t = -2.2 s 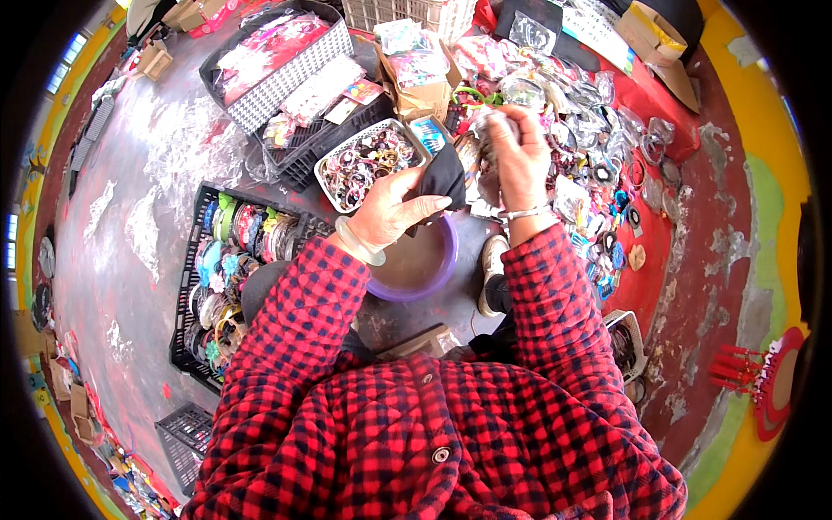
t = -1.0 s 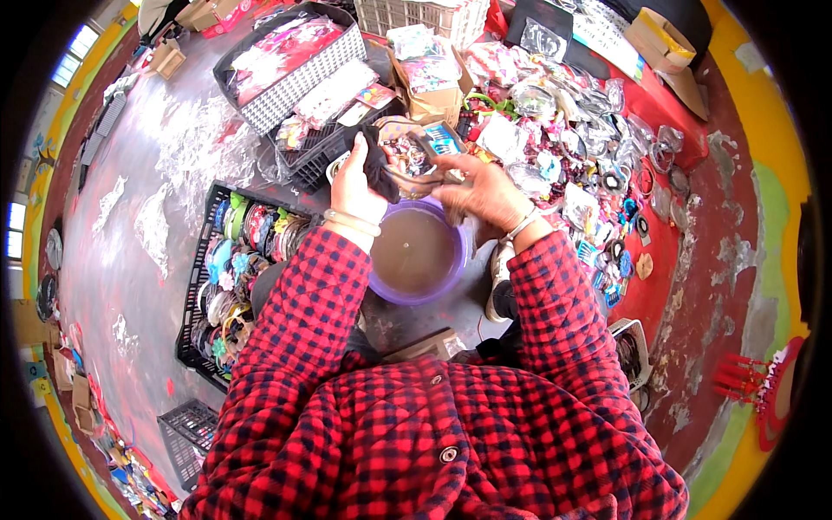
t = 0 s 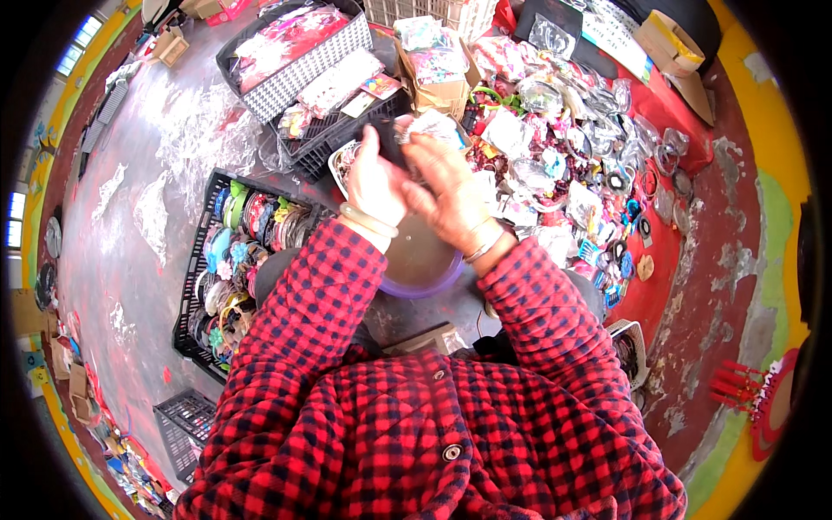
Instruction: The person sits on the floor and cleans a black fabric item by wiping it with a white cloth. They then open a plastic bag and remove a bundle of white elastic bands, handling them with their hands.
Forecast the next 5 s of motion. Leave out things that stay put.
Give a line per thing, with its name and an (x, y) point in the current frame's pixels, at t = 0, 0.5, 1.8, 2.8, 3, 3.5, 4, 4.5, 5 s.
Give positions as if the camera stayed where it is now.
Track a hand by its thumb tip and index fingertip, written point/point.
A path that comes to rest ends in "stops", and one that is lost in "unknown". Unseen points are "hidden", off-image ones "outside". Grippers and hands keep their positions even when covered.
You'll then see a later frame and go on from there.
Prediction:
black bow headband with patterned band: (393, 140) (403, 139) (382, 142) (409, 149) (410, 146) (402, 136) (416, 152) (416, 146) (411, 145)
grayish-white cleaning cloth: (429, 133) (425, 172) (435, 191) (442, 202) (435, 204) (454, 204) (462, 212) (442, 214) (457, 217)
left hand: (367, 127)/(411, 118) (402, 143)/(435, 136) (349, 124)/(381, 110) (383, 127)/(421, 129) (393, 130)/(418, 127) (422, 144)/(428, 133) (398, 130)/(417, 129) (398, 129)/(412, 126) (383, 128)/(404, 125)
right hand: (422, 168)/(421, 141) (433, 174)/(427, 163) (438, 179)/(431, 169) (439, 164)/(439, 167) (442, 159)/(443, 162) (447, 161)/(448, 150) (443, 172)/(446, 175) (436, 167)/(436, 173) (457, 156)/(455, 166)

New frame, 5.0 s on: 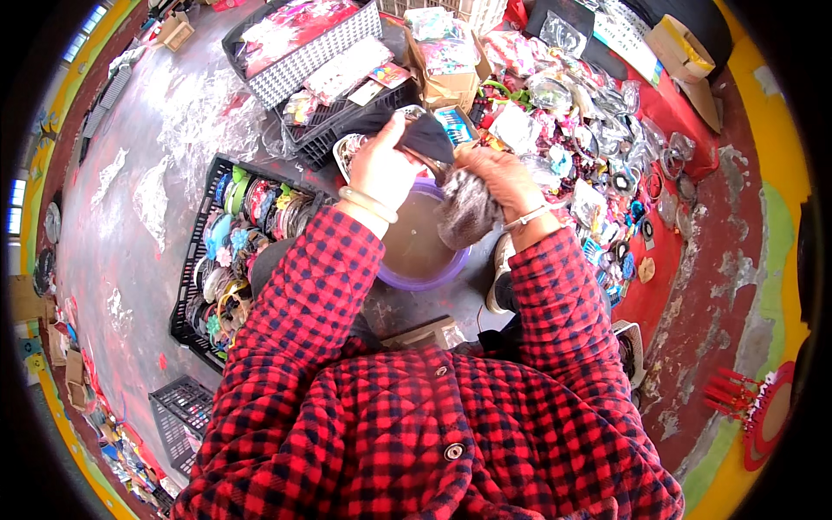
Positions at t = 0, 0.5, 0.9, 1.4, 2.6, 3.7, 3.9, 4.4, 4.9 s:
black bow headband with patterned band: (421, 135) (399, 131) (401, 133) (388, 125) (463, 191) (460, 163) (453, 177) (372, 121) (299, 151)
grayish-white cleaning cloth: (465, 211) (421, 147) (420, 153) (430, 143) (479, 147) (522, 157) (475, 156) (467, 168) (422, 233)
left hand: (393, 116)/(415, 114) (405, 126)/(429, 121) (385, 124)/(407, 120) (401, 124)/(423, 120) (471, 223)/(483, 200) (459, 211)/(472, 164) (472, 210)/(472, 179) (372, 103)/(388, 109) (276, 118)/(307, 117)
right hand: (468, 149)/(465, 159) (434, 164)/(427, 132) (440, 177)/(425, 151) (445, 163)/(439, 136) (488, 145)/(486, 131) (532, 127)/(533, 116) (484, 150)/(483, 135) (485, 148)/(476, 143) (429, 239)/(430, 224)

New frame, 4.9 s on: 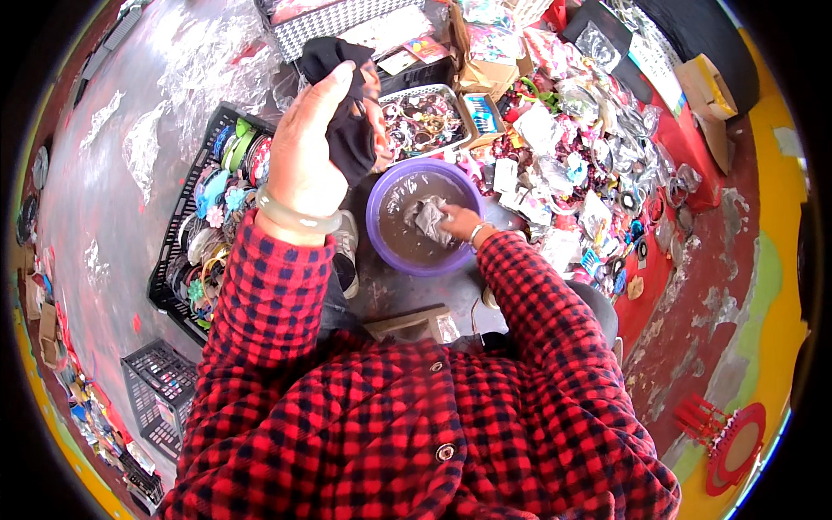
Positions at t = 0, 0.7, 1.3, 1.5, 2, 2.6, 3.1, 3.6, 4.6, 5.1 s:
black bow headband with patterned band: (351, 114) (392, 121) (429, 143) (420, 144) stops
grayish-white cleaning cloth: (430, 218) (426, 236) (445, 218) (448, 208) (431, 237) (430, 230) (435, 218) (429, 212) (422, 208) (436, 202)
left hand: (332, 68)/(367, 77) (375, 87)/(408, 99) (413, 90)/(433, 106) (409, 93)/(418, 104) (405, 93)/(421, 105) (406, 93)/(420, 109) (409, 95)/(420, 110) (409, 95)/(421, 111) (407, 93)/(415, 102) (411, 91)/(418, 100)
right hand: (439, 226)/(439, 210) (431, 236)/(429, 230) (443, 194)/(443, 193) (449, 197)/(448, 191) (425, 227)/(426, 227) (429, 213)/(425, 211) (427, 213)/(428, 201) (422, 200)/(423, 207) (425, 201)/(420, 192) (429, 200)/(424, 186)

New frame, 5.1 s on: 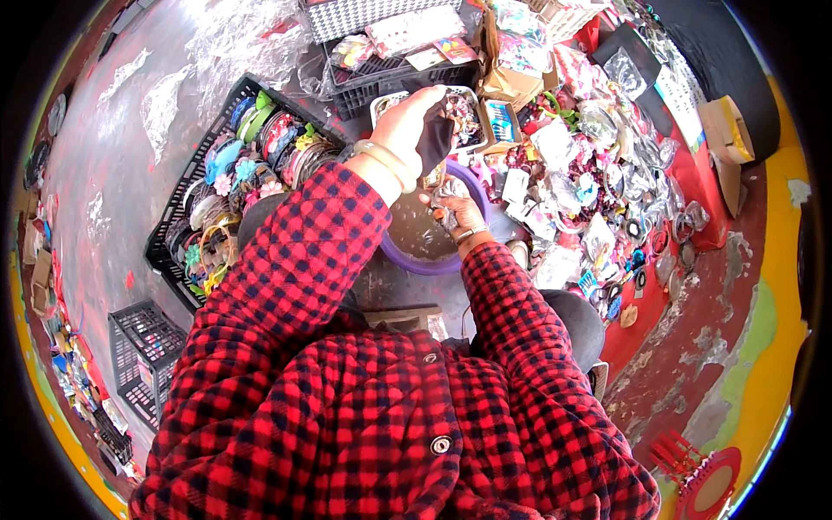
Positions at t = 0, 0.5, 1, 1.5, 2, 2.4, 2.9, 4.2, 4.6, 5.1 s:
black bow headband with patterned band: (437, 135) (437, 136) (438, 137) (436, 138) (437, 136) (436, 138) (443, 136) (488, 147) (446, 109) (405, 107)
grayish-white cleaning cloth: (446, 200) (440, 212) (438, 213) (438, 206) (447, 206) (447, 211) (452, 217) (516, 176) (502, 161) (490, 154)
left hand: (440, 85)/(445, 95) (440, 86)/(444, 95) (441, 86)/(444, 94) (440, 85)/(442, 93) (439, 86)/(444, 95) (440, 86)/(444, 94) (443, 84)/(446, 94) (511, 142)/(513, 128) (463, 116)/(462, 96) (412, 84)/(410, 76)
right hand: (440, 197)/(436, 183) (439, 180)/(439, 193) (437, 181)/(437, 192) (432, 202)/(433, 183) (447, 192)/(445, 180) (447, 183)/(447, 184) (448, 188)/(445, 196) (530, 166)/(521, 140) (550, 162)/(543, 147) (575, 167)/(566, 156)

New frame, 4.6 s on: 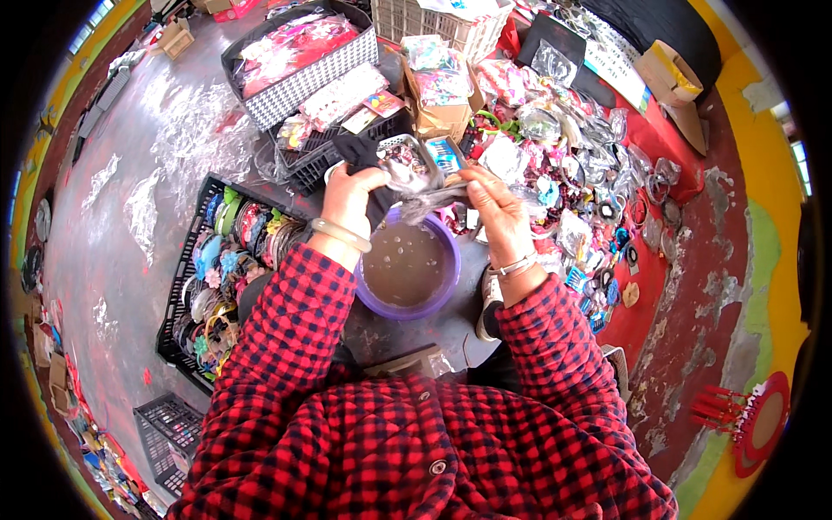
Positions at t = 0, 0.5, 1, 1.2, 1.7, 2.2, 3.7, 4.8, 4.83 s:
black bow headband with patterned band: (368, 172) (338, 180) (431, 188) (431, 188) (408, 180) (417, 174) (444, 189) (434, 196) (431, 193)
grayish-white cleaning cloth: (429, 201) (418, 198) (434, 253) (460, 224) (508, 204) (460, 230) (473, 231) (483, 232) (481, 231)
left hand: (384, 173)/(379, 155) (338, 157)/(334, 150) (436, 230)/(446, 198) (439, 247)/(449, 209) (419, 188)/(428, 176) (448, 231)/(459, 195) (450, 244)/(464, 205) (440, 215)/(450, 184) (434, 209)/(446, 182)
right hand: (472, 186)/(463, 175) (498, 182)/(487, 175) (402, 236)/(395, 223) (421, 209)/(413, 199) (470, 211)/(466, 165) (447, 207)/(454, 170) (432, 230)/(457, 187) (439, 205)/(444, 182) (438, 203)/(440, 183)

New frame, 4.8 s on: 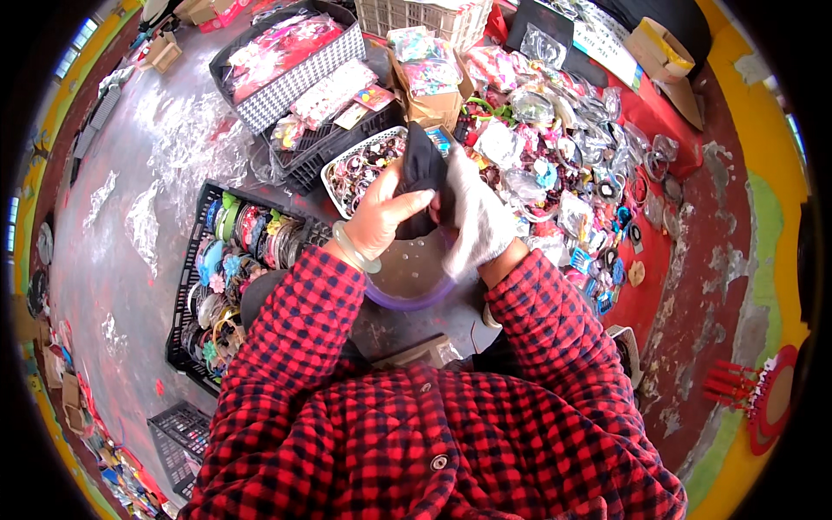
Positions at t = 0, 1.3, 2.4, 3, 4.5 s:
black bow headband with patterned band: (424, 179) (386, 163) (412, 182) (411, 177) (427, 228)
grayish-white cleaning cloth: (477, 214) (436, 214) (466, 213) (460, 219) (471, 210)
left hand: (427, 195)/(437, 167) (380, 155)/(399, 141) (376, 153)/(402, 147) (390, 162)/(411, 158) (444, 247)/(451, 232)
right hand: (432, 189)/(433, 170) (416, 205)/(424, 154) (422, 190)/(419, 171) (419, 206)/(431, 155) (438, 217)/(425, 171)

